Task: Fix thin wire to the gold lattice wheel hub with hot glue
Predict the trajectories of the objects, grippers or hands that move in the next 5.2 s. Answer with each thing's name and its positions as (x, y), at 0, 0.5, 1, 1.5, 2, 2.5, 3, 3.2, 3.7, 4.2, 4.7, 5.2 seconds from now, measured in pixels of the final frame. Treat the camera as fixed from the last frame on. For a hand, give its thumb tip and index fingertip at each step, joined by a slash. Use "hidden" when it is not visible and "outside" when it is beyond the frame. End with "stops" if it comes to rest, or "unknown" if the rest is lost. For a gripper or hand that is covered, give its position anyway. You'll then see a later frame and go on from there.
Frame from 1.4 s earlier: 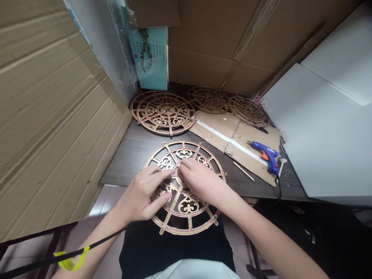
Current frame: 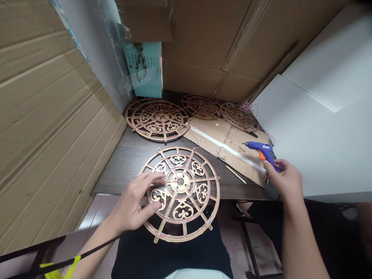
blue hot glue gun: (264, 151) (211, 176) (204, 180) stops
right hand: (263, 161)/(267, 164) (220, 194)/(218, 176) (214, 197)/(212, 180) stops

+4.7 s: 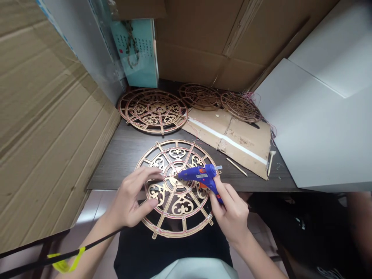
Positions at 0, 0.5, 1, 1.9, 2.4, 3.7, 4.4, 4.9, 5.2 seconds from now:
blue hot glue gun: (203, 176) (202, 175) (204, 177) (201, 174) (203, 175) (262, 153) stops
left hand: (158, 200)/(162, 174) (157, 198)/(161, 174) (159, 195)/(162, 174) (159, 193)/(161, 175) (159, 194)/(160, 174) (158, 196)/(160, 174) stops
right hand: (213, 191)/(213, 175) (213, 191)/(212, 174) (214, 191)/(213, 175) (213, 190)/(211, 174) (213, 191)/(212, 174) (202, 172)/(196, 173) (172, 174)/(172, 178) (174, 175)/(175, 179) (174, 175)/(175, 179)

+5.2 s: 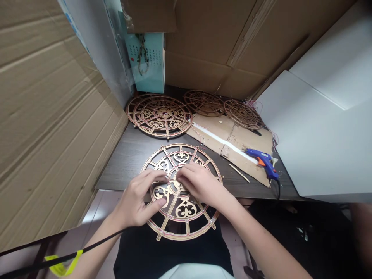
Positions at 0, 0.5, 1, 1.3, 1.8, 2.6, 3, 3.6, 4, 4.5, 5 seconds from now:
left hand: (164, 199)/(167, 177) (164, 196)/(168, 176) (164, 197)/(168, 177) (165, 195)/(169, 174) (166, 195)/(172, 177) (166, 189)/(175, 178) stops
right hand: (179, 178)/(179, 182) (177, 179)/(177, 182) (181, 181)/(179, 184) (182, 179)/(181, 184) (182, 181)/(180, 184) (184, 184)/(180, 186) (181, 187)/(177, 186) (181, 186)/(175, 184) (188, 188)/(179, 185) (188, 190)/(177, 184) (188, 192)/(179, 184)

